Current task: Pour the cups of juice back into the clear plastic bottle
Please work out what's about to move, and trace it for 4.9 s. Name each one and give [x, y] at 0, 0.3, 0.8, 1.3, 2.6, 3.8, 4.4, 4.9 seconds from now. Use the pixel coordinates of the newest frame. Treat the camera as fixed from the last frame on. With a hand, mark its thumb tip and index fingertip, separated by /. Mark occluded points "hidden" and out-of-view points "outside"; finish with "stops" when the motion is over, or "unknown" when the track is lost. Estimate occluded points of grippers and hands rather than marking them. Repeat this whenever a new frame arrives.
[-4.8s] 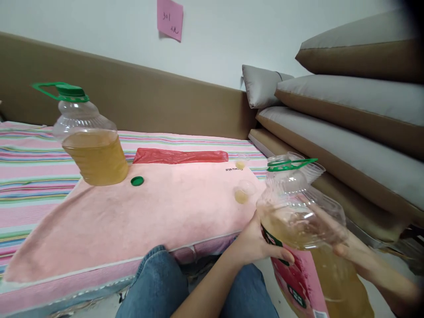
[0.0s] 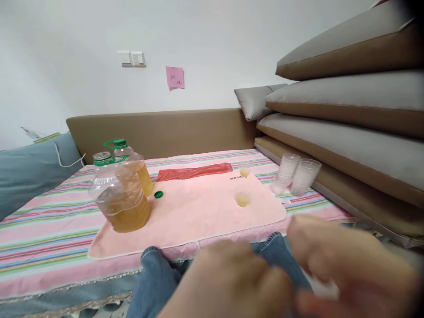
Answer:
small clear plastic cup: [243, 198] [243, 198] [244, 193] [252, 179] [253, 174] [254, 178] stops
small clear plastic cup: [278, 187] [278, 187] [278, 187] [278, 187] [278, 187] [275, 178] [245, 178] [212, 203]
left hand: [227, 273]/[234, 266] [236, 208]/[235, 198] [245, 199]/[241, 191] [254, 182]/[249, 175] [255, 177]/[250, 170] [286, 178]/[276, 163] [257, 178]/[248, 159] [219, 206]/[210, 185]

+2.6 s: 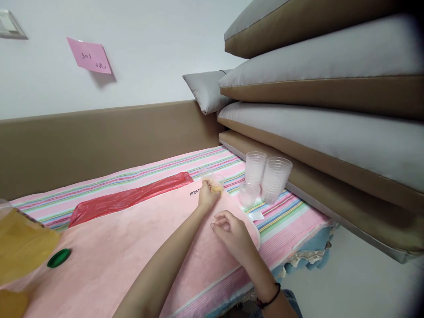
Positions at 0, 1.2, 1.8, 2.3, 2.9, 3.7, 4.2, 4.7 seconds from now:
open clear plastic juice bottle with pink label: [10, 304] [10, 304] [10, 304] [10, 304] [10, 304] outside outside outside
small clear plastic cup: [248, 195] [243, 188] [200, 204] [150, 264] [153, 280] stops
left hand: [219, 192]/[212, 184] [254, 195]/[240, 172] [207, 219]/[193, 183] [138, 300]/[132, 243] [116, 310]/[111, 246] outside outside outside
right hand: [214, 224]/[214, 221] [248, 204]/[252, 196] [242, 210]/[247, 201] [206, 228]/[214, 212] [186, 239]/[199, 219] outside outside outside

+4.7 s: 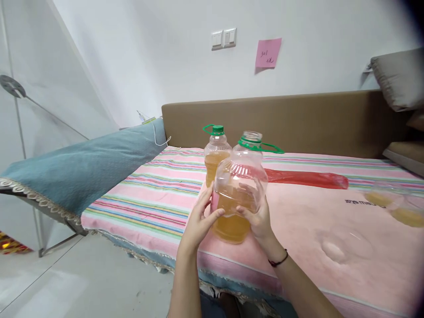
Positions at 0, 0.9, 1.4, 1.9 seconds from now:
open clear plastic juice bottle with pink label: [239, 192] outside hidden outside

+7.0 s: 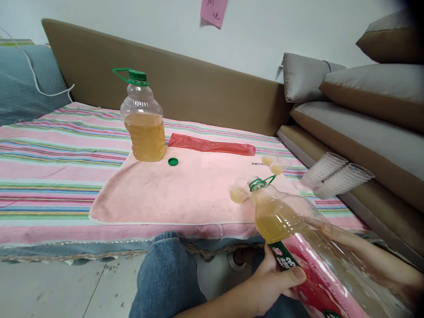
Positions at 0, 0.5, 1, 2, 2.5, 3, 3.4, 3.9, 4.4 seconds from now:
open clear plastic juice bottle with pink label: [311, 252] [312, 252] [308, 248] [204, 175] [143, 154] [137, 156] [135, 158] [137, 149] [137, 149]
left hand: [304, 276]/[291, 243] [303, 276]/[289, 244] [302, 264]/[287, 227] [155, 185]/[170, 164] [120, 186]/[109, 180] [136, 191]/[122, 190] [138, 187]/[118, 183] [161, 188]/[134, 177] [233, 196]/[222, 188]

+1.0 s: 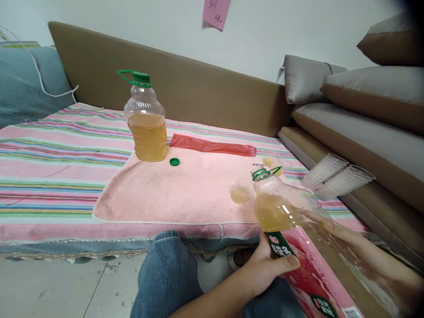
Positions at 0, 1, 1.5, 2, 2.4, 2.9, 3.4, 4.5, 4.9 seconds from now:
open clear plastic juice bottle with pink label: [308, 247] [206, 175] [147, 155] [141, 156] [138, 158] [141, 150] stops
small clear plastic cup: [240, 193] [240, 193] [240, 193] [240, 193] [240, 193] [240, 193] [240, 193] [252, 188] [275, 183]
left hand: [302, 263]/[287, 227] [159, 183]/[173, 164] [124, 185]/[113, 179] [139, 190]/[125, 189] [141, 186]/[121, 182] [164, 187]/[137, 176] [234, 196]/[224, 188] [262, 195]/[244, 183] [259, 196]/[243, 185]

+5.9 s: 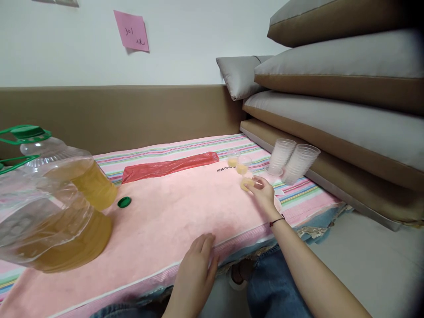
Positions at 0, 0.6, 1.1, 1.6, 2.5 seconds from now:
left hand: [216, 254]/[218, 237] [206, 268]/[217, 249] [205, 270]/[217, 250] [204, 268]/[217, 249] [209, 265]/[218, 248]
right hand: [245, 184]/[251, 177] [249, 176]/[256, 172] [248, 176]/[256, 172] [249, 179]/[257, 174] [269, 176]/[283, 173]

